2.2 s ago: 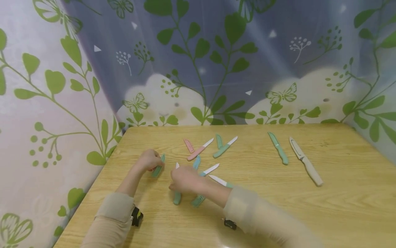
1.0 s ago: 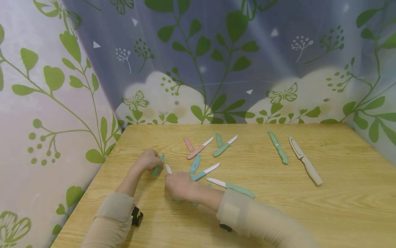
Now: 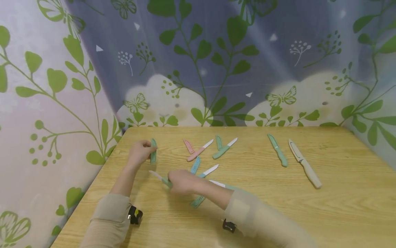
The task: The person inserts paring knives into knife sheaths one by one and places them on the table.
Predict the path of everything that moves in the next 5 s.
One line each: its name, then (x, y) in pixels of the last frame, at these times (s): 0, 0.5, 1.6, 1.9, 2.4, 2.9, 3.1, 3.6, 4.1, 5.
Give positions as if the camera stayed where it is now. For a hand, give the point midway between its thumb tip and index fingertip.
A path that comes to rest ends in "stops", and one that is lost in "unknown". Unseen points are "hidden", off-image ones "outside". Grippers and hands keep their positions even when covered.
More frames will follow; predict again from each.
mint green paring knife: (166, 181) (184, 165) (194, 159) (194, 158) (194, 159) (194, 159) (195, 159) (200, 155) stops
mint green knife sheath: (153, 152) (154, 139) (166, 135) (168, 135) (170, 136) (172, 138) (174, 139) (180, 135) (182, 136) (185, 138)
left hand: (158, 147) (157, 134) (168, 129) (170, 130) (172, 131) (174, 134) (177, 135) (182, 132) (185, 133) (189, 135)
right hand: (174, 186) (188, 171) (197, 164) (196, 164) (196, 163) (197, 164) (197, 164) (202, 162) stops

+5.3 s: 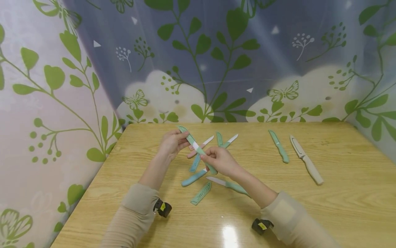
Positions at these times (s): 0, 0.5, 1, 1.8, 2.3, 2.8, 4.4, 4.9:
mint green paring knife: (201, 152) (202, 151) (203, 151) (209, 152) (213, 150) (232, 146) (266, 146) (265, 147)
mint green knife sheath: (187, 135) (190, 135) (192, 136) (196, 136) (199, 139) (222, 131) (260, 135) (259, 137)
left hand: (190, 133) (192, 133) (194, 134) (197, 134) (198, 138) (197, 152) (198, 157) (198, 157)
right hand: (202, 157) (203, 156) (204, 156) (207, 155) (214, 155) (231, 151) (263, 150) (264, 149)

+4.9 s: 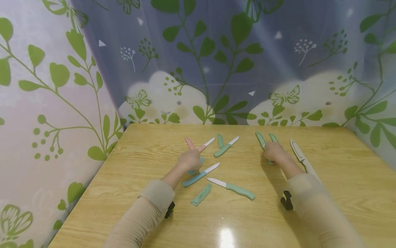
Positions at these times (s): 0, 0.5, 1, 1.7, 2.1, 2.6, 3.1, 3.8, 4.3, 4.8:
blue paring knife: (201, 175) (201, 175) (201, 175) (201, 175) (201, 175) (201, 175) (197, 178) (201, 171) (205, 166) (212, 171)
blue knife sheath: (197, 165) (198, 166) (199, 166) (194, 160) (191, 159) (187, 158) (187, 159) (184, 154) stops
left hand: (199, 158) (200, 157) (199, 164) (195, 159) (191, 158) (186, 157) (186, 158) (181, 155) (183, 154) (184, 153)
right hand: (264, 151) (264, 152) (261, 147) (231, 149) (209, 163) (197, 176) (197, 175) (200, 169) (205, 168) (210, 169)

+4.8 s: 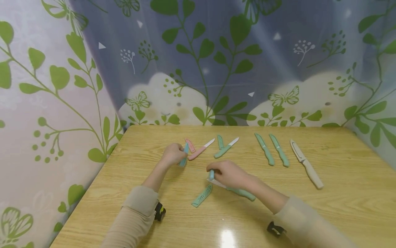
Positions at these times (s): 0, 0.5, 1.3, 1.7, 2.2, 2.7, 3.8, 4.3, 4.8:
blue paring knife: (212, 172) (210, 162) (213, 160) (213, 159) (212, 158) (213, 156) (213, 155) stops
blue knife sheath: (185, 155) (186, 152) (184, 141) (185, 141) (186, 140) (189, 138) (192, 139) (196, 139) (198, 139)
left hand: (184, 154) (188, 151) (188, 139) (188, 139) (188, 137) (193, 137) (196, 138) (199, 138) (202, 139)
right hand: (210, 170) (211, 164) (213, 158) (213, 158) (213, 156) (213, 155) (212, 153) stops

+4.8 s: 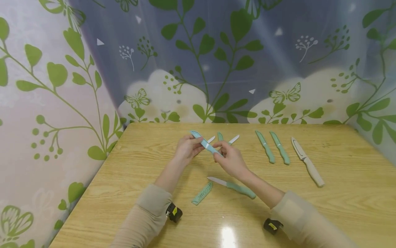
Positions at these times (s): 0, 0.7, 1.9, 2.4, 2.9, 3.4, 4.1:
blue paring knife: (214, 152) (215, 147) (228, 150) (243, 144) (254, 146) (253, 150) (254, 151)
blue knife sheath: (198, 137) (199, 134) (218, 135) (234, 129) (248, 134) (248, 139) (249, 140)
left hand: (202, 137) (202, 132) (211, 154) (204, 183) stops
right hand: (213, 149) (212, 144) (226, 151) (240, 146) (251, 147) (251, 150) (252, 152)

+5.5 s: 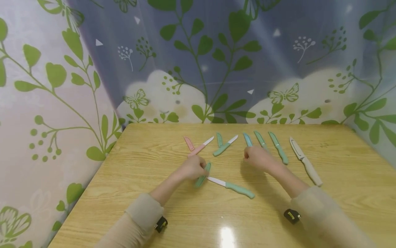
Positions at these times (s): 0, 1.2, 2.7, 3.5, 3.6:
mint green paring knife: (230, 185) (231, 185) (231, 176) (226, 171) (225, 170)
mint green knife sheath: (203, 175) (202, 161) (198, 149) (196, 143) (196, 143)
left hand: (204, 171) (204, 156) (199, 145) (197, 138) (198, 138)
right hand: (244, 158) (235, 185) (232, 176) (225, 173) (225, 173)

